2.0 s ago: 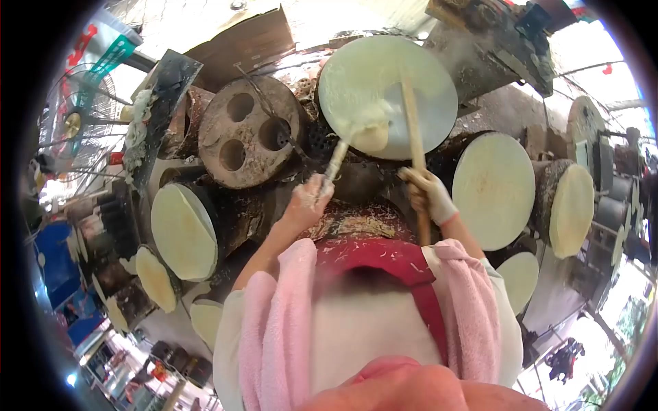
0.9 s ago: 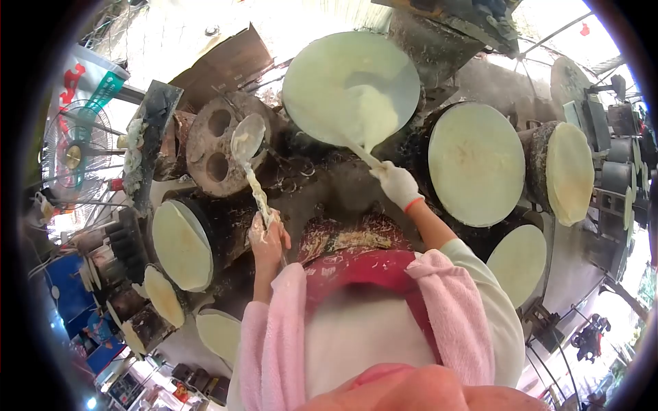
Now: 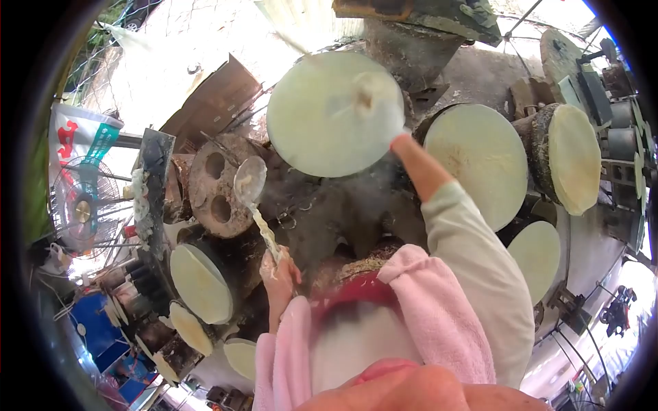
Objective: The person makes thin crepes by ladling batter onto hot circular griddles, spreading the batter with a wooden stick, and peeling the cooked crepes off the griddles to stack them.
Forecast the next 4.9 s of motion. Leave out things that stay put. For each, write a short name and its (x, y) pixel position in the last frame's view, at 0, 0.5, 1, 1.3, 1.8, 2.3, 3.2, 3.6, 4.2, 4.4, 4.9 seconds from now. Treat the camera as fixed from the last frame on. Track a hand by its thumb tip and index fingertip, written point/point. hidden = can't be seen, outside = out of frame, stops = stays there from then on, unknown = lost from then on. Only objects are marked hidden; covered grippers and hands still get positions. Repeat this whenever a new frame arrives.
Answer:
metal ladle: (259, 219) (277, 206) (282, 133) (312, 127) (277, 157) (314, 188) (395, 229) (345, 214) (335, 190) (335, 185) (320, 173)
flat wooden spreading stick: (362, 95) (412, 143) (375, 151) (368, 182) (332, 192) (472, 281) (526, 215) (532, 180) (549, 165) (544, 149) (612, 163)
thin round crepe: (478, 162) (478, 162) (478, 162) (478, 162) (478, 162) (478, 162) (478, 162) (472, 168) (478, 170) (479, 168) (511, 176)
left hand: (283, 251)/(286, 249) (298, 239)/(302, 239) (290, 150)/(289, 158) (316, 140)/(313, 144) (271, 168)/(276, 167) (288, 195)/(307, 204) (360, 250)/(390, 263) (316, 241)/(344, 249) (307, 213)/(330, 222) (309, 207)/(332, 216) (301, 196)/(319, 206)
right hand: (365, 106)/(368, 85) (414, 168)/(412, 165) (388, 177)/(387, 169) (367, 207)/(372, 196) (331, 207)/(334, 195) (451, 307)/(462, 304) (513, 237)/(526, 230) (513, 205)/(529, 199) (526, 193)/(541, 183) (521, 194)/(542, 181) (586, 177)/(593, 159)

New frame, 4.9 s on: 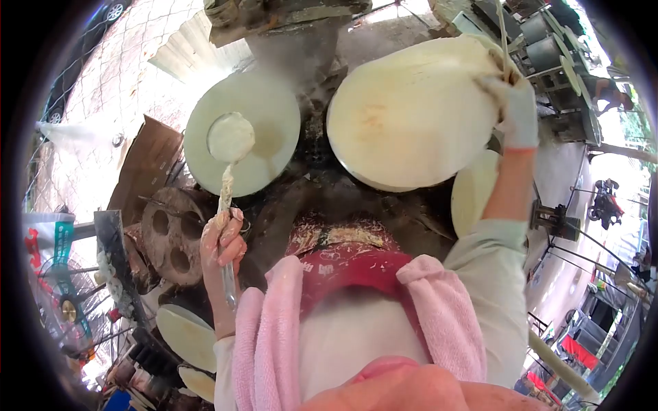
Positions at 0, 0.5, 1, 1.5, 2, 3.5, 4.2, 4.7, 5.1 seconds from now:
metal ladle: (226, 185) (265, 217) (273, 293) (255, 374) outside outside outside outside outside
flat wooden spreading stick: (505, 51) (477, 22) (468, 81) (322, 115) (211, 365) (219, 358) outside outside (223, 381)
thin round crepe: (413, 115) (499, 84) (499, 84) (499, 84) hidden hidden hidden hidden hidden
thin round crepe: (186, 337) (186, 337) (186, 337) (186, 337) (186, 337) (189, 342) (262, 398) (267, 399) (264, 388)
left hand: (217, 211)/(236, 213) (256, 246)/(273, 242) (276, 311)/(292, 305) (263, 379)/(269, 371) outside outside outside outside outside
right hand: (481, 76)/(484, 58) (528, 53)/(526, 46) (477, 91)/(475, 81) (354, 146)/(349, 137) (214, 357)/(204, 355) (214, 345)/(208, 350) (284, 407)/(278, 408) (276, 404)/(271, 400) (240, 384)/(232, 376)

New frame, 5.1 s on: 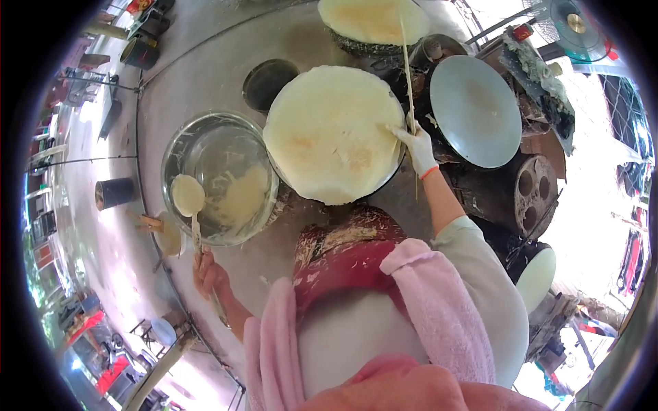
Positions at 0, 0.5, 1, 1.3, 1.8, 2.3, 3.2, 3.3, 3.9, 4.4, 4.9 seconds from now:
metal ladle: (196, 231) (192, 237) (200, 232) (205, 230) (199, 236) (238, 205) (215, 289) (185, 309) (145, 233) (329, 125) (260, 100)
flat wooden spreading stick: (410, 103) (364, 73) outside outside (320, 26) (261, 210) (278, 306) (272, 322) (309, 234) (394, 152) (383, 146)
thin round crepe: (334, 134) (320, 133) hidden hidden hidden hidden hidden hidden hidden hidden hidden
thin round crepe: hidden hidden (396, 10) (365, 11) (372, 14) stops
left hand: (193, 258)/(200, 246) (191, 260)/(204, 251) (202, 254)/(209, 244) (217, 254)/(222, 243) (202, 260)/(206, 251) (234, 220)/(235, 218) (210, 292)/(218, 294) (180, 315)/(191, 317) (158, 246)/(168, 249) (335, 132)/(337, 140) (288, 135)/(272, 124)
right hand: (394, 129)/(399, 117) (355, 113)/(359, 93) outside outside (340, 34)/(340, 24) (265, 218)/(271, 223) (308, 334)/(306, 318) (313, 354)/(308, 331) (321, 289)/(324, 267) (399, 201)/(412, 182) (388, 175)/(391, 164)

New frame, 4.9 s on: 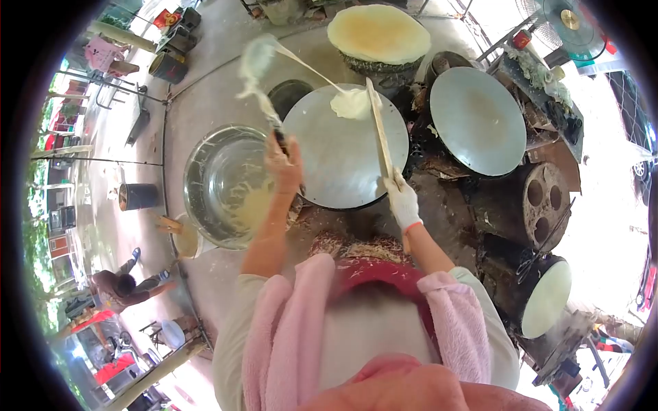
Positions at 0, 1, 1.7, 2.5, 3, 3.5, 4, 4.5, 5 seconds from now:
metal ladle: (267, 108) (244, 202) (247, 217) (267, 228) (284, 183) (327, 223) (212, 267) (232, 279) (265, 273)
flat wooden spreading stick: (383, 154) (385, 123) (379, 119) (351, 111) (356, 124) (390, 171) (346, 202) (377, 179) (388, 167)
left hand: (290, 139)/(277, 129) (264, 214)/(264, 211) (269, 224)/(272, 226) (286, 245)/(280, 246) (288, 212)/(281, 213) (322, 256)/(317, 248) (230, 278)/(233, 279) (250, 287)/(255, 287) (283, 280)/(288, 279)
right hand: (388, 181)/(393, 171) (406, 148)/(403, 139) (400, 125)/(391, 117) (388, 119)/(375, 112) (391, 125)/(377, 115) (408, 202)/(403, 201) (341, 209)/(344, 211) (382, 196)/(389, 200) (401, 182)/(406, 181)

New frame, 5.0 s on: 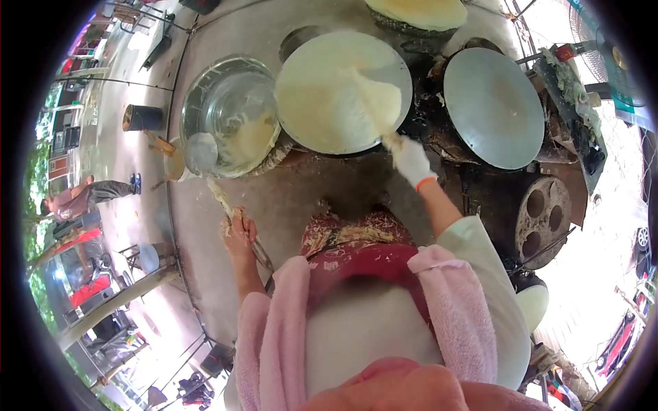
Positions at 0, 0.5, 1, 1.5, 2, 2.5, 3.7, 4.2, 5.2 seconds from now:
metal ladle: (221, 197) (227, 200) (275, 145) (347, 91) (326, 124) (236, 143) (536, 111) (506, 53) (431, 57)
flat wooden spreading stick: (380, 121) (383, 56) (405, 116) (401, 140) (362, 155) (397, 123) (541, 157) (538, 144) (511, 116)
left hand: (236, 208)/(243, 209) (244, 213)/(249, 215) (288, 165)/(291, 166) (349, 95)/(347, 104) (334, 124)/(338, 126) (232, 149)/(244, 155) (539, 127)/(527, 124) (492, 77)/(490, 61) (428, 101)/(429, 87)
right hand: (389, 139)/(396, 141) (391, 64)/(401, 57) (420, 140)/(416, 135) (404, 168)/(405, 159) (367, 158)/(360, 159) (402, 148)/(405, 138) (535, 195)/(536, 195) (534, 172)/(539, 171) (524, 139)/(520, 132)

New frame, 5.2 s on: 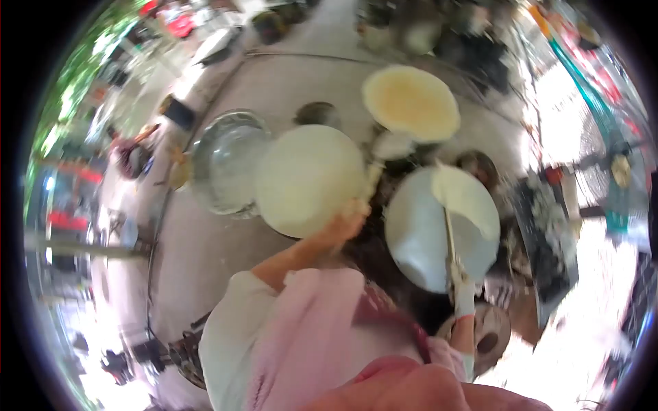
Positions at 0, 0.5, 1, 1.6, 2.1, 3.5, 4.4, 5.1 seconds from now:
metal ladle: (374, 177) (344, 208) (337, 219) (375, 204) (372, 247) (349, 250) (344, 257) (375, 259)
flat wooden spreading stick: (451, 241) (484, 234) (467, 239) (465, 259) (442, 276) (413, 291) (500, 231) (454, 300)
left hand: (357, 216)/(361, 204) (341, 235)/(344, 236) (336, 237)/(334, 241) (363, 228)/(356, 224) (344, 269)/(340, 255) (339, 274)/(341, 276) (335, 290)/(333, 292) (365, 284)/(364, 288)
right hand: (455, 267)/(457, 259) (482, 263)/(482, 255) (478, 261)/(475, 250) (482, 282)/(480, 272) (460, 306)/(458, 294) (412, 305)/(414, 307) (499, 246)/(504, 244) (444, 319)/(447, 309)

